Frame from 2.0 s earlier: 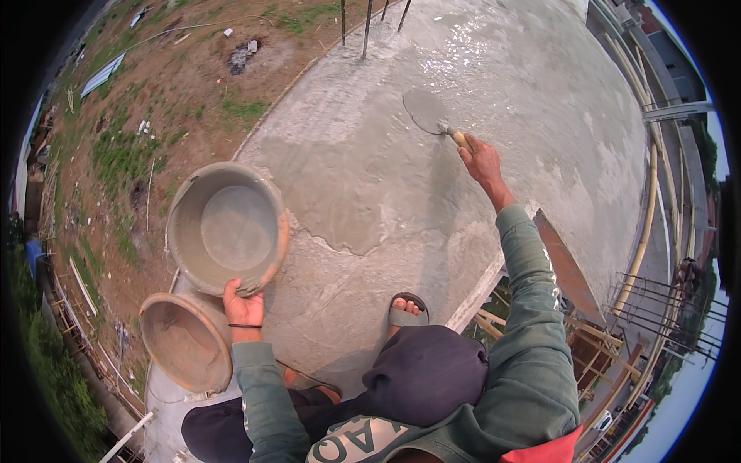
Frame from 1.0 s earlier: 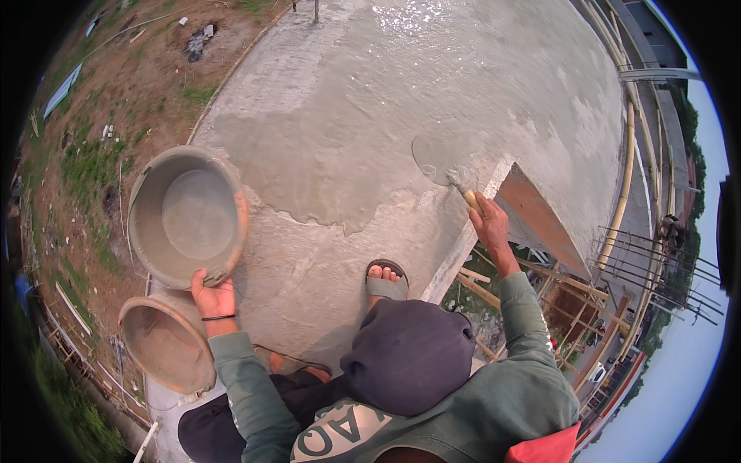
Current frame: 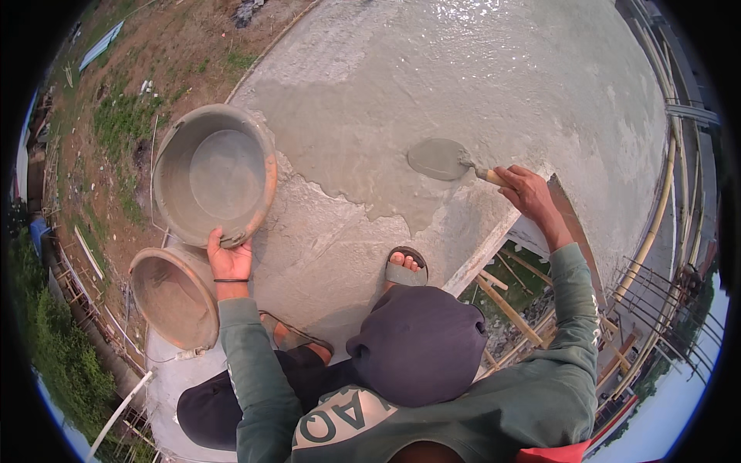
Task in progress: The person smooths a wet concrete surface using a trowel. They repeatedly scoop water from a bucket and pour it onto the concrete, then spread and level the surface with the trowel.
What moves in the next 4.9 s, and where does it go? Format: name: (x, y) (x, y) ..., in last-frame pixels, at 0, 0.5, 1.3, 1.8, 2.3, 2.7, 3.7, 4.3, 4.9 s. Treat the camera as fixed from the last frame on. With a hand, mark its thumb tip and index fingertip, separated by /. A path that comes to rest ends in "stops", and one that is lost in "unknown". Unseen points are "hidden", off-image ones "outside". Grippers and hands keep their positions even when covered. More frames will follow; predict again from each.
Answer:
round-bladed trowel with wooden handle: (452, 163) (417, 156) (419, 123) (443, 158) (476, 219) (463, 205) (315, 169) (294, 238) (348, 205)
gray cement-coated bucket of slurry: (215, 176) (217, 181) (217, 181) (217, 181) (217, 181) (217, 181) (234, 190) (255, 214) (261, 215)
empty orange-brown bucket: (175, 297) (175, 297) (119, 379) (160, 378) (155, 374) (153, 378) (143, 397) stops
left hand: (216, 226)/(225, 214) (174, 289)/(165, 289) (94, 424)/(105, 425) (129, 412)/(134, 410) (111, 383)/(111, 386) (174, 223)/(193, 212) (214, 224)/(221, 208) (241, 251)/(227, 221) (248, 252)/(224, 219)
right hand: (504, 193)/(496, 174) (479, 155)/(467, 137) (466, 166)/(476, 147) (473, 211)/(492, 200) (471, 255)/(484, 250) (452, 246)/(466, 237) (362, 232)/(366, 215) (317, 255)/(316, 236) (392, 257)/(399, 237)

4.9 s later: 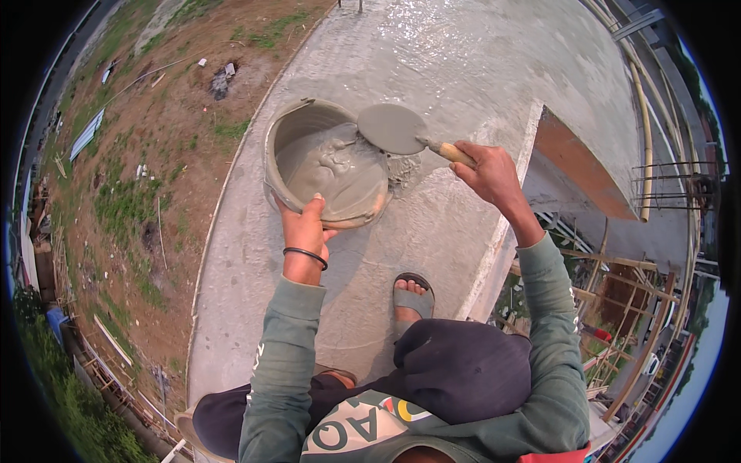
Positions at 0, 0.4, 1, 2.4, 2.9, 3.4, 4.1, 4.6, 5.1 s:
round-bladed trowel with wooden handle: (405, 134) (481, 125) (461, 89) (326, 169) (334, 210) (402, 155) (371, 139) (405, 132) (432, 129)
gray cement-coated bucket of slurry: (326, 164) (309, 170) (234, 258) (231, 277) stops
left hand: (320, 198)/(284, 182) (291, 204)/(282, 193) (226, 310)/(229, 296) (219, 388)/(208, 375) (225, 360)/(219, 357) (214, 351)/(205, 340) (214, 350)/(205, 339) (212, 352)/(204, 341) (210, 345)/(201, 336)
right hand: (456, 167)/(455, 150) (497, 165)/(505, 153) (472, 117)/(479, 108) (373, 152)/(360, 142) (386, 204)/(376, 191) (450, 175)/(447, 158) (419, 156)/(414, 139) (453, 155)/(450, 139) (473, 151)/(473, 137)

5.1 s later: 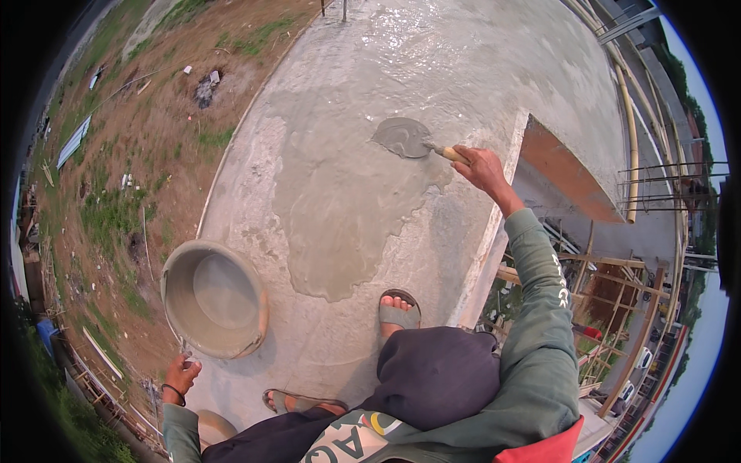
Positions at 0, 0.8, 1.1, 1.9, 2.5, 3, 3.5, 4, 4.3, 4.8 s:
round-bladed trowel with wooden handle: (415, 141) (415, 120) (414, 137) (392, 85) (394, 43) (384, 254) (369, 228) (368, 213) (416, 104) (429, 70)
left hand: (198, 364)/(189, 354) (194, 373)/(184, 367) (189, 379)/(180, 372) (188, 401)/(184, 397) (184, 392)/(181, 392) (162, 394)/(160, 396) (120, 311)/(118, 308) (107, 268)/(104, 263) (107, 277)/(101, 273) (157, 266)/(144, 260)
right hand: (457, 164)/(457, 149) (451, 139)/(453, 131) (461, 150)/(455, 135) (428, 102)/(430, 93) (415, 51)/(420, 52) (433, 254)/(425, 244) (419, 247)/(417, 233) (413, 232)/(411, 216) (455, 131)/(455, 125) (462, 82)/(461, 81)

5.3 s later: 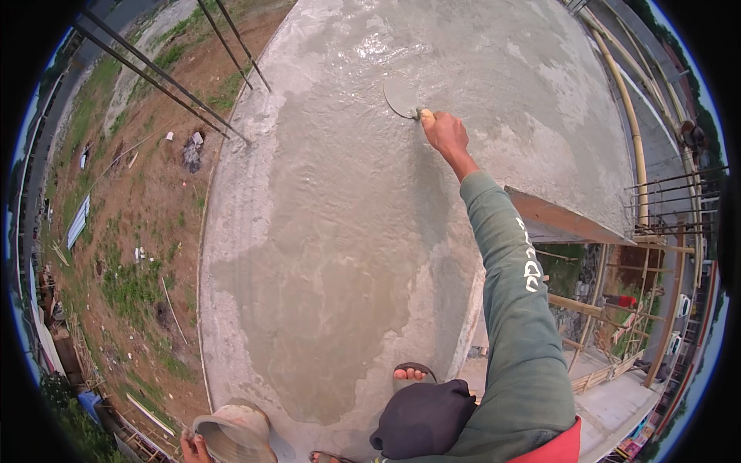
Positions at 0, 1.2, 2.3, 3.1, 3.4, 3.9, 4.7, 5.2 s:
round-bladed trowel with wooden handle: (406, 102) (353, 111) (302, 174) (283, 222) (264, 284) (254, 283) (242, 291) (276, 321)
left hand: (198, 435)/(189, 429) (207, 453)/(196, 444) (214, 453)/(205, 444) outside outside outside outside outside
right hand: (421, 124)/(430, 125) (381, 126)/(388, 119) (339, 185)/(346, 177) (325, 239)/(323, 223) (316, 292)/(302, 277) (291, 286)/(288, 272) (288, 300)/(278, 288) (333, 326)/(320, 313)

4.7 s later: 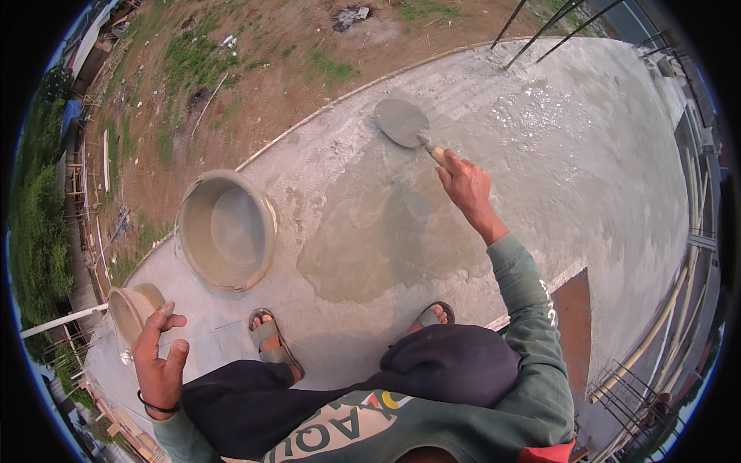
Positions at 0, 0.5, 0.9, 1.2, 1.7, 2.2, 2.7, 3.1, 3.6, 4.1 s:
round-bladed trowel with wooden handle: (411, 130) (406, 176) (457, 199) (537, 211) (505, 228) (427, 264) (489, 259) (536, 233) (500, 216) (523, 230)
left hand: (185, 339)/(169, 305) (185, 283)/(175, 252) (219, 222)/(215, 188) (246, 217)/(246, 180) (252, 223)/(255, 187) (241, 215)/(243, 184) (239, 212)/(241, 181) (238, 207)/(242, 179) (250, 207)/(254, 179) (249, 216)/(250, 184)
right hand: (437, 174)/(442, 159) (443, 225)/(450, 207) (473, 249)/(482, 233) (520, 249)/(533, 245) (501, 276)/(515, 266) (441, 311)/(452, 295) (493, 308)/(506, 296) (532, 274)/(543, 268) (498, 260)/(506, 255) (513, 267)/(525, 264)

